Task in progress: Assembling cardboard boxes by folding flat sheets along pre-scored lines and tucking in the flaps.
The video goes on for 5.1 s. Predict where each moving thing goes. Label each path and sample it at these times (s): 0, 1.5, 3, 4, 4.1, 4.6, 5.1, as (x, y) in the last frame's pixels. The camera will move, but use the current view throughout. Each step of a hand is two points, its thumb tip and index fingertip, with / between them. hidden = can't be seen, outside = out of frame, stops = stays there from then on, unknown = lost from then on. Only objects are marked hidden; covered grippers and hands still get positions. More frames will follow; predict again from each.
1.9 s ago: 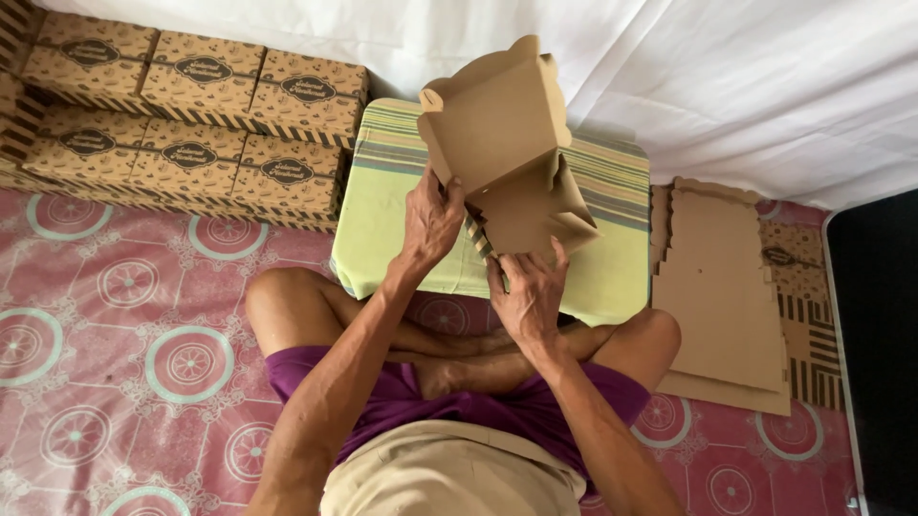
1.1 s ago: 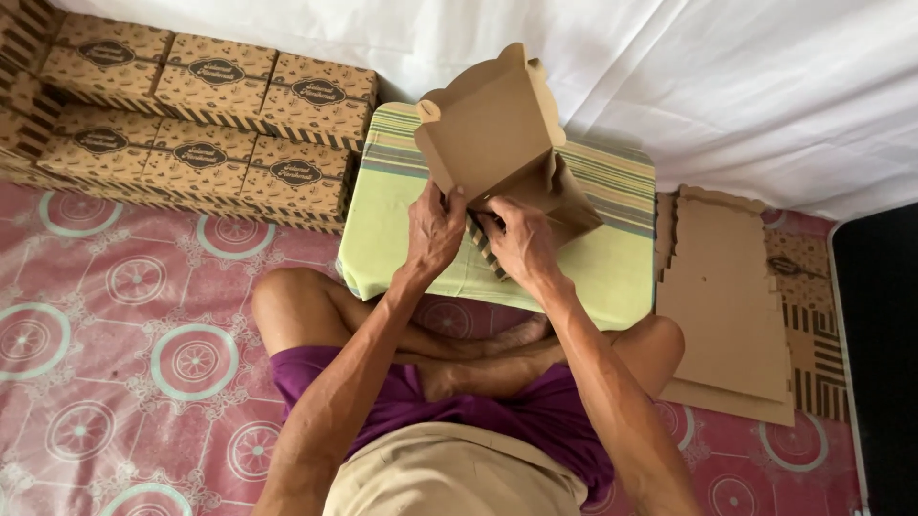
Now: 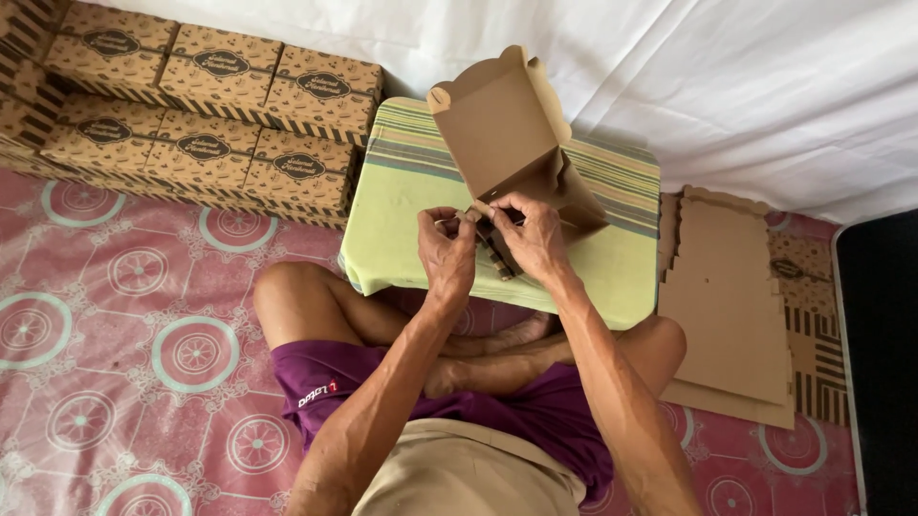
left hand: (469, 215)/(453, 214) (475, 213)/(456, 211) (474, 206)/(466, 213) (459, 224)/(473, 202) stops
right hand: (491, 212)/(489, 208) (494, 199)/(489, 203) (481, 210)/(487, 220) (478, 213)/(482, 220) stops

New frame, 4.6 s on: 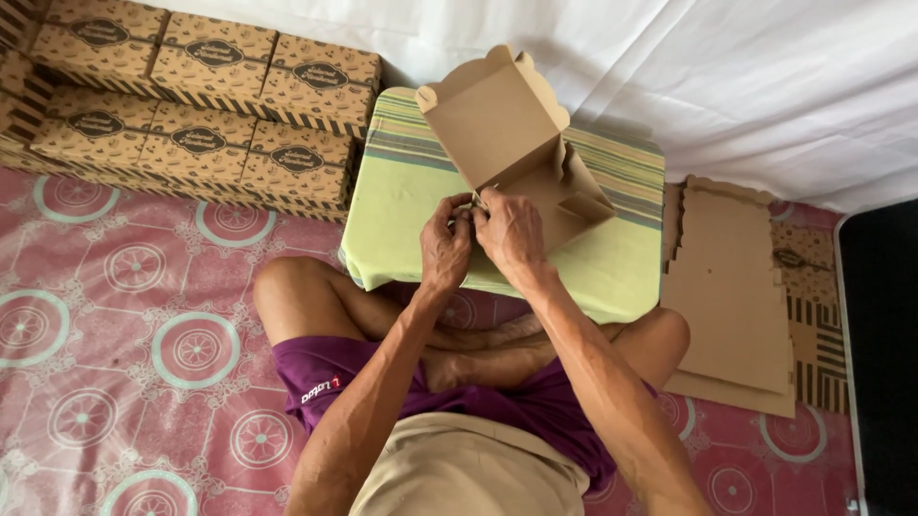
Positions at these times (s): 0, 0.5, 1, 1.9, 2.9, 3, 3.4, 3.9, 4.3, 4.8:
left hand: (461, 218)/(472, 198) (461, 217)/(468, 199) (461, 219)/(462, 202) (516, 238)/(503, 241) (513, 245)/(511, 234) (510, 244)/(510, 230) (516, 243)/(508, 239) stops
right hand: (475, 211)/(485, 217) (472, 212)/(481, 210) (611, 180)/(612, 184) (522, 238)/(529, 239) (525, 255)/(535, 244) (524, 256)/(534, 244) (523, 255)/(531, 246) stops

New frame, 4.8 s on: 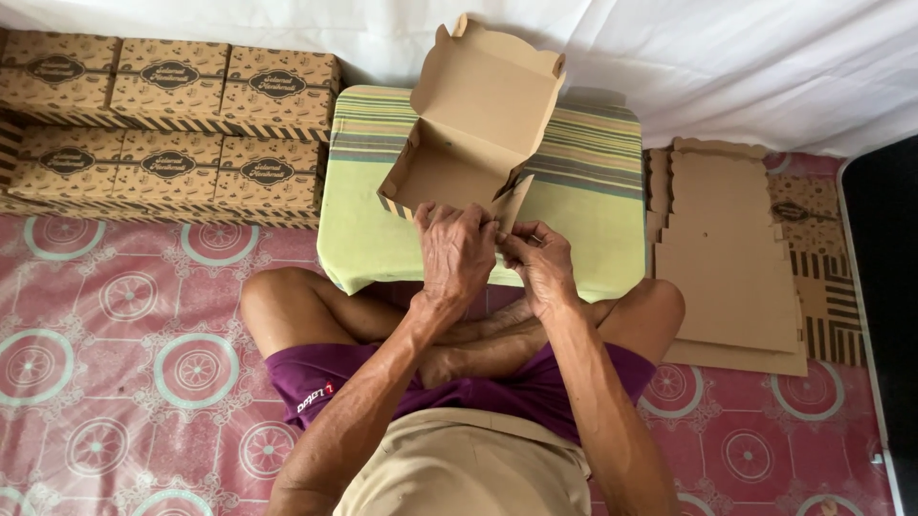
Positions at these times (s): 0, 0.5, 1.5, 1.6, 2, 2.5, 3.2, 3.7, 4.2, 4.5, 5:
left hand: (495, 225)/(485, 228) (478, 227)/(477, 237) (484, 241)/(477, 245) (484, 241)/(479, 244) (497, 235)/(473, 251) (496, 250)/(482, 248) (489, 227)/(471, 226) (514, 179)/(503, 184) (509, 191)/(502, 195) (504, 190)/(498, 198) (501, 195)/(492, 203)
right hand: (496, 237)/(507, 232) (495, 240)/(507, 234) (502, 239)/(498, 242) (504, 239)/(499, 243) (499, 241)/(497, 242) (500, 242)/(497, 237) (506, 198)/(515, 209) (523, 207)/(519, 211) (520, 204)/(525, 211) (514, 205)/(520, 212) (512, 207)/(520, 213)

